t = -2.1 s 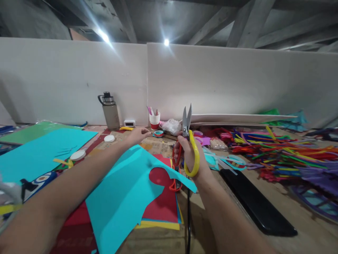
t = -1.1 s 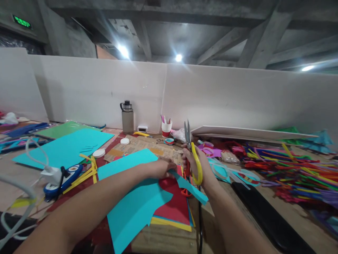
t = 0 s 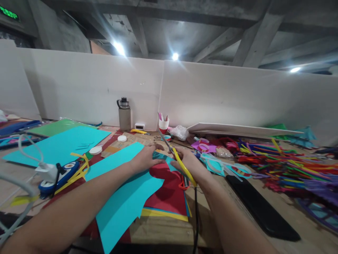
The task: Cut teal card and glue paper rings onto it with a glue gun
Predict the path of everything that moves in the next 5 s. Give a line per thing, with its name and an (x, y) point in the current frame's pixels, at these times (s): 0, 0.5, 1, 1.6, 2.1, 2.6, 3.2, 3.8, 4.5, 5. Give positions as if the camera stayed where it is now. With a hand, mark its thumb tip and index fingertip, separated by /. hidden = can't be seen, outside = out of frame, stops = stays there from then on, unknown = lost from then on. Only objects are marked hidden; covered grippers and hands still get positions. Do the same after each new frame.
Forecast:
scissors with yellow and red handles: (176, 157) (193, 148) (180, 154) (180, 153) (178, 154) (174, 157) (175, 155) (180, 152) (184, 149) (183, 150)
teal card sheet with cutouts: (127, 190) (153, 155) (141, 157) (139, 158) (139, 160) (139, 161) (137, 159) stops
left hand: (165, 159)/(164, 150) (155, 141)/(151, 150) (172, 160)/(171, 169) (170, 176)/(170, 175) (169, 179)/(164, 184) (171, 183)/(165, 188) (168, 181)/(161, 184) (169, 171)/(166, 174) (169, 176)/(166, 169) (165, 181)/(162, 170)
right hand: (173, 163)/(168, 154) (183, 149)/(185, 143) (169, 156)/(171, 151) (172, 148)/(173, 151) (169, 149)/(172, 154) (165, 154)/(167, 153) (167, 154)/(168, 151) (174, 147)/(170, 148) (178, 143)/(174, 146) (177, 145)/(173, 149)

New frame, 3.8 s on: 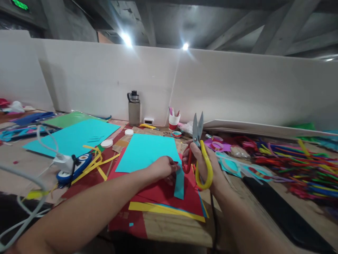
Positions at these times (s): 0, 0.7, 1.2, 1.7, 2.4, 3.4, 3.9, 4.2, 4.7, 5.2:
scissors with yellow and red handles: (198, 150) (203, 146) (201, 147) (202, 147) (197, 152) (198, 177) (192, 173) (197, 175) (187, 173) (185, 172)
teal card sheet with cutouts: (149, 153) (151, 152) (149, 153) (151, 151) (158, 140) (152, 143) stops
left hand: (182, 167)/(179, 170) (183, 173)/(179, 165) (180, 178)/(175, 167) (185, 164)/(179, 159) (166, 170)/(161, 146) (159, 156)/(157, 151) (158, 156)/(155, 150) (159, 156)/(156, 150) stops
right hand: (192, 143)/(186, 145) (196, 140)/(190, 142) (196, 142)/(189, 146) (197, 142)/(189, 143) (191, 146)/(188, 155) (186, 169)/(194, 187) (180, 166)/(186, 182) (184, 169)/(188, 184) (175, 167)/(184, 182) (174, 167)/(182, 181)

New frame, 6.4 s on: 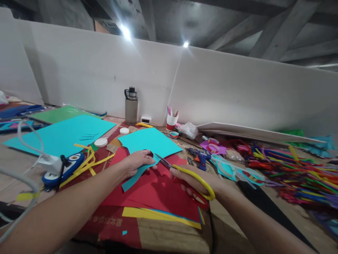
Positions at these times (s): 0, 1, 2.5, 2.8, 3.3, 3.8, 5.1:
scissors with yellow and red handles: (181, 174) (179, 170) (200, 145) (203, 146) (184, 158) (183, 161) hidden
teal card sheet with cutouts: (150, 143) (150, 142) (157, 151) stops
long jagged teal card piece: hidden hidden (166, 132) (167, 130) (148, 117) (155, 123) (157, 125)
left hand: (156, 160)/(152, 152) (156, 160)/(154, 152) (156, 136)/(152, 137) (174, 139)/(167, 141) (155, 125)/(150, 125) (160, 130)/(158, 131) (163, 134)/(161, 137)
right hand: (171, 168)/(178, 183) (170, 168)/(174, 179) (187, 145)/(191, 139) (189, 146)/(194, 139) (175, 158)/(174, 156) (172, 161)/(175, 167) unknown

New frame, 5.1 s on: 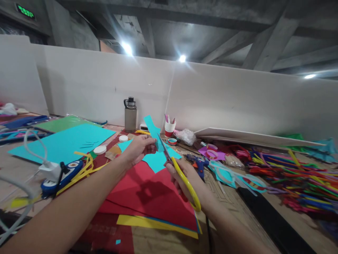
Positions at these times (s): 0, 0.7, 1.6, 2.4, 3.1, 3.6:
scissors with yellow and red handles: hidden (175, 169) (175, 170) (173, 169) (188, 161) (191, 157)
long jagged teal card piece: (153, 131) (154, 135) (154, 133) (153, 133) (169, 158) (173, 149)
left hand: (158, 140)/(157, 143) (156, 136)/(154, 140) (159, 139)/(156, 142) (156, 136)/(153, 138) (161, 155)/(168, 155) (175, 158)/(169, 161)

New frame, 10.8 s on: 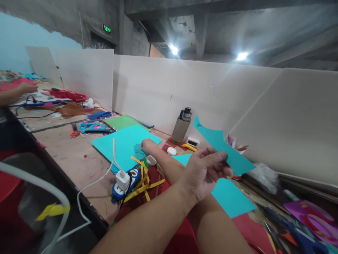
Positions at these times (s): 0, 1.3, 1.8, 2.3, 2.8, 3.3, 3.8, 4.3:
long jagged teal card piece: (221, 147) (221, 146) (223, 146) (207, 138) (226, 157) (236, 164) (229, 163) (231, 162)
small teal paper strip: hidden hidden (141, 146) (176, 156) (247, 177) (249, 186) (246, 183) (250, 187)
left hand: (225, 153)/(218, 157) (225, 153)/(217, 157) (229, 154)/(222, 158) (221, 149)/(213, 152) (242, 174)/(232, 173) (254, 186)/(239, 182) (242, 177)/(234, 176) (242, 180)/(235, 179)

